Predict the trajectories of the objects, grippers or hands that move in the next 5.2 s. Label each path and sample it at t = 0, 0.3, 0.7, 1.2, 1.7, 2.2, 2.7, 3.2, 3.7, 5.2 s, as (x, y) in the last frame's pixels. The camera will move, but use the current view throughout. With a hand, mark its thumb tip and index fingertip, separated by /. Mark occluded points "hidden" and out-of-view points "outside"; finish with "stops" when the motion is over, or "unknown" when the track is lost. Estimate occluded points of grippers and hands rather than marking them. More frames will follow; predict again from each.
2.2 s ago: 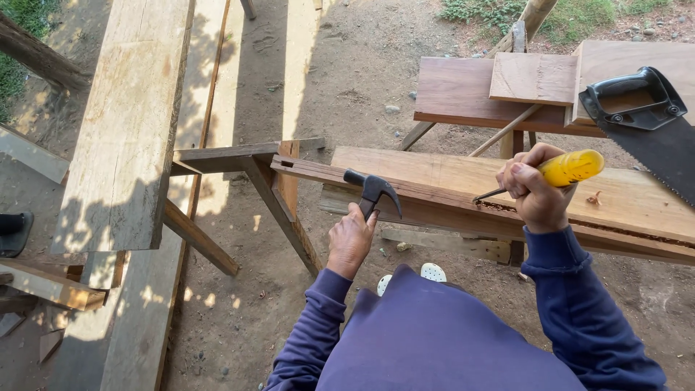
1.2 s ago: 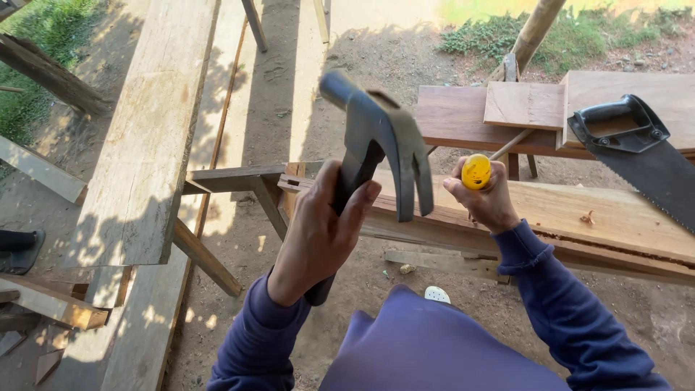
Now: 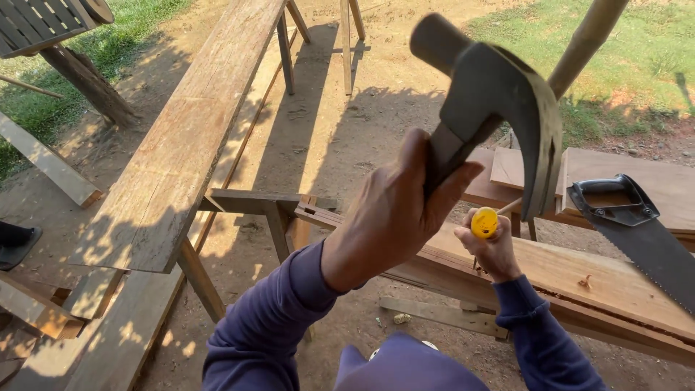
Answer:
black claw hammer: (456, 136) (475, 199) (481, 219) (461, 207) (458, 207) (367, 219) (369, 237) (368, 242) (370, 236) (370, 235)
yellow-handled chisel: (483, 229) (490, 225) (485, 209) (482, 224) (479, 226) (473, 222) (428, 223) (392, 234) (509, 216) (520, 233)
left hand: (473, 186)/(441, 175) (476, 224)/(448, 215) (479, 233)/(458, 204) (469, 213)/(438, 202) (461, 219)/(433, 207) (376, 227)/(358, 232) (375, 246)/(356, 249) stops
right hand: (458, 228)/(463, 232) (469, 226)/(468, 226) (467, 221)/(471, 224) (459, 218)/(463, 218) (452, 219)/(455, 220) (448, 221)/(455, 227) (410, 222)/(413, 213) (380, 238)/(389, 233) (483, 215)/(488, 216) (492, 222)/(505, 227)

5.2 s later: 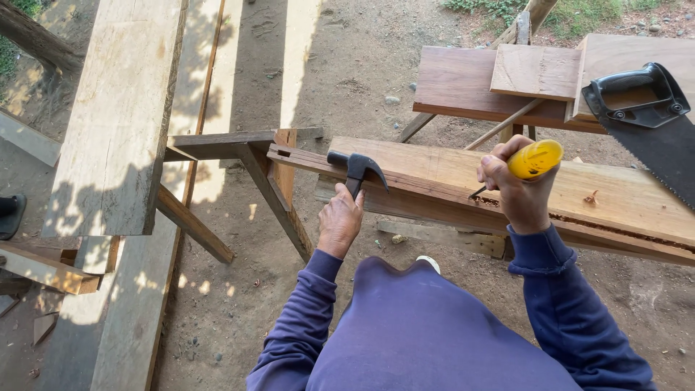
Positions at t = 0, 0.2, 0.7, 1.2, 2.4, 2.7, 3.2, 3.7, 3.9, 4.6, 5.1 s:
black claw hammer: (354, 181) (353, 181) (443, 133) (500, 87) (462, 182) (478, 102) (449, 109) (461, 132) (443, 180) (361, 179) (361, 179)
yellow-handled chisel: (521, 167) (512, 171) (505, 172) (501, 164) (496, 164) (495, 165) (489, 171) (486, 167) (483, 179) (412, 172) (420, 192)
left hand: (363, 191)/(342, 196) (362, 190)/(344, 197) (452, 174)/(418, 164) (515, 149)/(467, 131) (465, 195)/(433, 174) (492, 171)/(443, 147) (474, 164)/(426, 145) (470, 184)/(430, 168) (450, 200)/(415, 192) (369, 190)/(348, 194) (366, 191)/(348, 192)
right hand: (488, 158)/(503, 163) (477, 166)/(491, 171) (475, 170)/(482, 172) (475, 165)/(476, 172) (464, 167)/(466, 166) (468, 171)/(468, 169) (460, 175)/(465, 168) (458, 171)/(463, 171) (456, 172)/(463, 166) (391, 175)/(393, 161) (407, 196)/(411, 186)

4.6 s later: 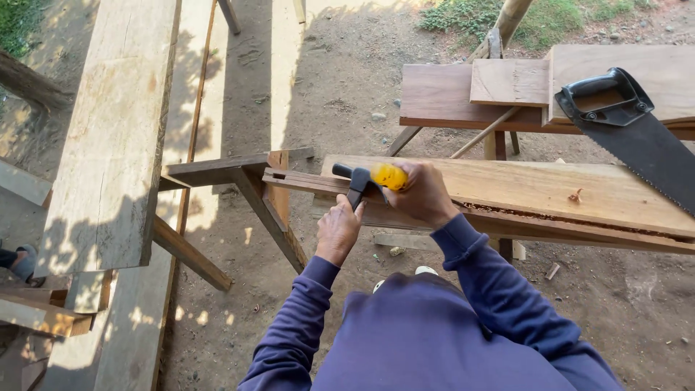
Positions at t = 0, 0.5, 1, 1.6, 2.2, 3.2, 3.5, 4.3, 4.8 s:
black claw hammer: (355, 192) (355, 192) (356, 193) (356, 192) (361, 163) (456, 172) (420, 92) (460, 149) (449, 166)
yellow-handled chisel: (404, 181) (412, 200) (561, 179) (520, 170) (486, 162) (475, 172) (472, 175) (478, 165) (470, 173)
left hand: (364, 202)/(344, 207) (361, 204)/(343, 206) (365, 202)/(345, 209) (365, 201)/(345, 208) (377, 168)/(359, 182) (456, 200)/(421, 185) (445, 127)/(410, 122) (464, 172)/(432, 163) (456, 187)/(422, 177)
right hand: (384, 185)/(385, 171) (400, 204)/(404, 195) (537, 175)/(549, 186) (490, 169)/(503, 172) (455, 164)/(466, 167) (442, 171)/(444, 160) (438, 179)/(446, 177) (453, 171)/(449, 165) (450, 165)/(450, 157)

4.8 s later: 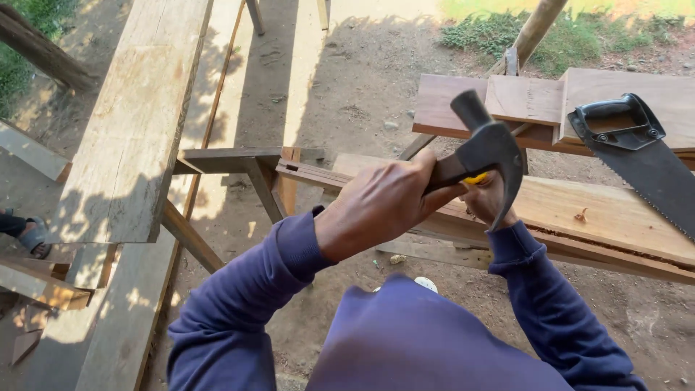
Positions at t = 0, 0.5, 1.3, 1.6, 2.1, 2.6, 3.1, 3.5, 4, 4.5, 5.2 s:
black claw hammer: (453, 168) (410, 174) (359, 200) (357, 202) (359, 200) (360, 200) (359, 198) (359, 199) (358, 199) (358, 198) (374, 187)
yellow-handled chisel: (475, 181) (449, 178) (412, 172) (381, 181) (529, 184) (540, 186) (521, 183) (511, 182) (490, 184) (492, 186) (485, 191)
left hand: (459, 189)/(426, 178) (419, 192)/(394, 197) (366, 212)/(345, 215) (366, 211)/(345, 215) (366, 210)/(346, 215) (367, 209)/(347, 215) (366, 209)/(348, 214) (366, 209)/(347, 214) (365, 208)/(347, 213) (365, 208)/(347, 213) (384, 198)/(365, 206)
right hand: (455, 172)/(455, 164) (447, 180)/(454, 179) (396, 173)/(401, 165) (371, 182)/(375, 176) (501, 180)/(510, 183) (514, 180)/(525, 191) (490, 178)/(503, 181) (481, 179)/(495, 179) (458, 185)/(469, 189) (459, 184)/(470, 190) (456, 189)/(465, 193)

